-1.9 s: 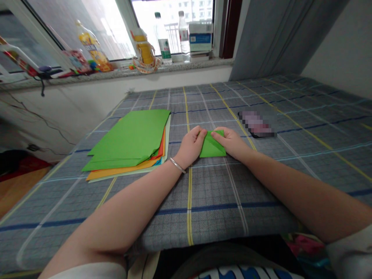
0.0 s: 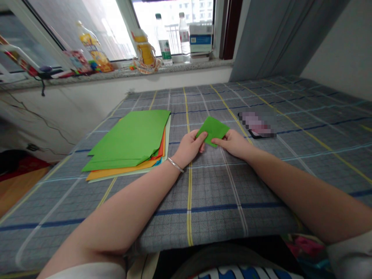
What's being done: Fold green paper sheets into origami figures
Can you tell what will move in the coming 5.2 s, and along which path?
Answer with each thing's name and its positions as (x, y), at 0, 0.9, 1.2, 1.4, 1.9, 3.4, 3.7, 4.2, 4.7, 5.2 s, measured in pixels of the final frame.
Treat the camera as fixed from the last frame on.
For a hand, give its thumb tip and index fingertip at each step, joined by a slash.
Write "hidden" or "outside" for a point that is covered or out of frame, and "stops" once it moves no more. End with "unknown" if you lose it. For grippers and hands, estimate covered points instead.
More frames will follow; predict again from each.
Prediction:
green origami paper boat: (212, 131) (209, 136) (208, 137) (208, 137) (209, 137) (211, 135) (212, 135) (214, 135) (217, 138) (220, 138)
left hand: (209, 132)/(205, 143) (208, 133)/(211, 131) (211, 135)/(212, 134) (211, 134)/(211, 134) (207, 131)/(207, 131) (199, 139)/(201, 136) (198, 138)/(200, 135) (197, 136)/(199, 134) (208, 143)/(214, 137) (211, 144)/(216, 139)
right hand: (211, 142)/(210, 140) (213, 134)/(212, 133) (212, 135)/(212, 136) (212, 134)/(213, 136) (214, 133)/(215, 135) (218, 140)/(223, 138) (223, 133)/(229, 136) (232, 127)/(237, 134) (218, 142)/(217, 139) (222, 136)/(225, 140)

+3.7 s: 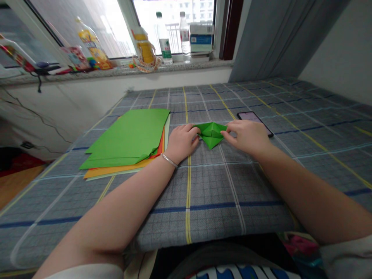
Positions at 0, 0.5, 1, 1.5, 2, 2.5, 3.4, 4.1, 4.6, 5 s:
green origami paper boat: (211, 134) (213, 135) (217, 138) (219, 138) (219, 144) (218, 147) (214, 141) (212, 141) (208, 145) (206, 145)
left hand: (197, 137)/(199, 135) (196, 135)/(198, 133) (207, 142)/(213, 136) (210, 143)/(215, 138) (209, 143)/(212, 138) (210, 143)/(212, 138) (205, 141)/(201, 141) (195, 133)/(190, 140) (191, 136)/(186, 141) (197, 139)/(194, 138)
right hand: (222, 133)/(228, 136) (231, 126)/(236, 134) (218, 141)/(216, 138) (221, 136)/(224, 140) (218, 143)/(222, 144) (219, 145)/(223, 145) (222, 139)/(225, 132) (224, 136)/(225, 138) (217, 142)/(219, 140) (212, 144)/(209, 135)

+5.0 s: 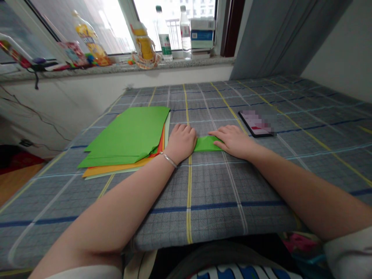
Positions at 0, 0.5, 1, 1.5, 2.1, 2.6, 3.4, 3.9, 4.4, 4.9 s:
green origami paper boat: (207, 143) (211, 144) (212, 144) (213, 138) (216, 141) (216, 140) (214, 142) stops
left hand: (198, 137)/(195, 137) (208, 144)/(209, 134) (211, 149)/(208, 135) (206, 145)/(206, 141) (212, 151)/(217, 146) (219, 150)/(218, 149) (214, 151)/(213, 150) (219, 158)/(219, 156) (209, 147)/(211, 124) (209, 145)/(210, 136)
right hand: (213, 142)/(209, 134) (213, 144)/(207, 135) (217, 147)/(216, 140) (223, 133)/(222, 136) (223, 142)/(219, 143) (224, 144)/(222, 144) (226, 138)/(224, 141) (225, 142)/(224, 143) (224, 138)/(221, 136) (220, 143)/(215, 135)

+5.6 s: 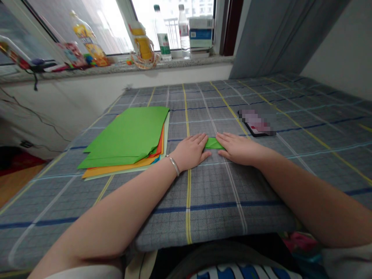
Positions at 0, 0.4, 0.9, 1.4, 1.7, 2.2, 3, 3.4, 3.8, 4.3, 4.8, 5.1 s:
left hand: (211, 153)/(208, 137) (210, 153)/(200, 136) (202, 144)/(206, 131) (201, 138)/(202, 139) (208, 143)/(207, 137) (211, 150)/(211, 134) (192, 150)/(203, 138) (195, 144)/(203, 136) (201, 140)/(203, 135) (198, 144)/(200, 144) (203, 145)/(208, 145) (205, 149)/(207, 149)
right hand: (218, 152)/(216, 137) (219, 153)/(220, 139) (228, 139)/(222, 137) (223, 135)/(219, 135) (213, 143)/(210, 135) (210, 150)/(208, 132) (227, 147)/(219, 137) (228, 142)/(226, 139) (224, 130)/(221, 135) (224, 143)/(214, 142) (217, 144)/(213, 146) (217, 149)/(214, 149)

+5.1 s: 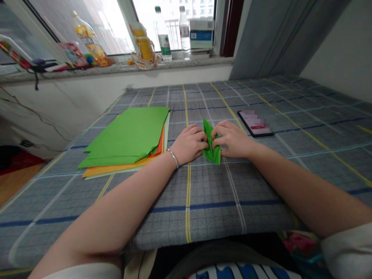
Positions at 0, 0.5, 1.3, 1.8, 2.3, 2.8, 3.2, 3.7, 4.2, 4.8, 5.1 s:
green origami paper boat: (211, 144) (211, 150) (212, 148) (212, 144) (211, 141) (211, 142) (210, 140) (210, 135) (209, 134) (207, 133) (218, 114)
left hand: (205, 149)/(207, 149) (203, 151)/(204, 153) (201, 149)/(203, 152) (200, 145)/(202, 147) (198, 144)/(202, 146) (197, 144)/(202, 146) (196, 141)/(202, 143) (199, 136)/(204, 134) (204, 132)/(205, 133) (196, 128)/(203, 125) (193, 128)/(198, 123)
right hand: (216, 149)/(214, 149) (218, 152)/(214, 154) (220, 147)/(216, 153) (220, 143)/(217, 147) (221, 141)/(217, 146) (223, 141)/(219, 146) (223, 139)/(218, 144) (219, 139)/(220, 136) (209, 151)/(218, 153) (211, 147)/(219, 149) (225, 119)/(231, 122)

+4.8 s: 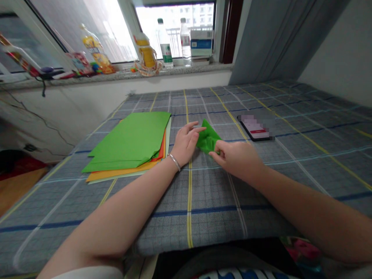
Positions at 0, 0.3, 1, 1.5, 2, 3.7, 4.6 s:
green origami paper boat: (208, 138) (218, 119) (228, 112) stops
flat green paper sheet: (134, 136) (134, 136) (134, 136) (134, 136) (133, 135) hidden (178, 142)
left hand: (197, 133)/(204, 130) (194, 133)/(199, 128) (199, 144)/(204, 140) (196, 145)/(200, 137) (163, 139)/(154, 142) unknown
right hand: (212, 152)/(220, 154) (225, 124)/(231, 127) (235, 117)/(239, 118) (226, 128)/(227, 127) (218, 144)/(217, 142) (218, 144)/(217, 142) (213, 146)/(206, 140)

